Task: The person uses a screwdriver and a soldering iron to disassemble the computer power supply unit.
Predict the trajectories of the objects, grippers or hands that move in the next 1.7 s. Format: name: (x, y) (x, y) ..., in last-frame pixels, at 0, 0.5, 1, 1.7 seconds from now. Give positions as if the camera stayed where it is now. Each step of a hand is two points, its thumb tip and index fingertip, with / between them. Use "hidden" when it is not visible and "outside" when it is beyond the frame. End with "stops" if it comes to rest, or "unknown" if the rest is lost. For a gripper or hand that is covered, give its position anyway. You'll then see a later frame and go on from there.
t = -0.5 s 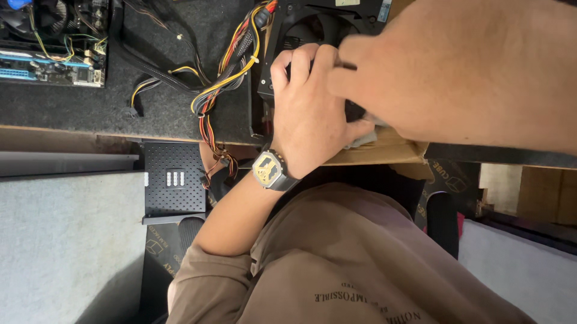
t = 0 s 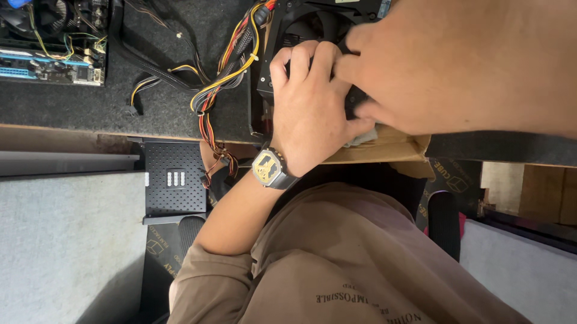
left hand: (370, 116)/(358, 76) (367, 114)/(353, 77) (385, 102)/(354, 79) (371, 122)/(344, 94)
right hand: (407, 62)/(395, 69) (399, 62)/(398, 67) (351, 63)/(362, 55) (441, 38)/(444, 40)

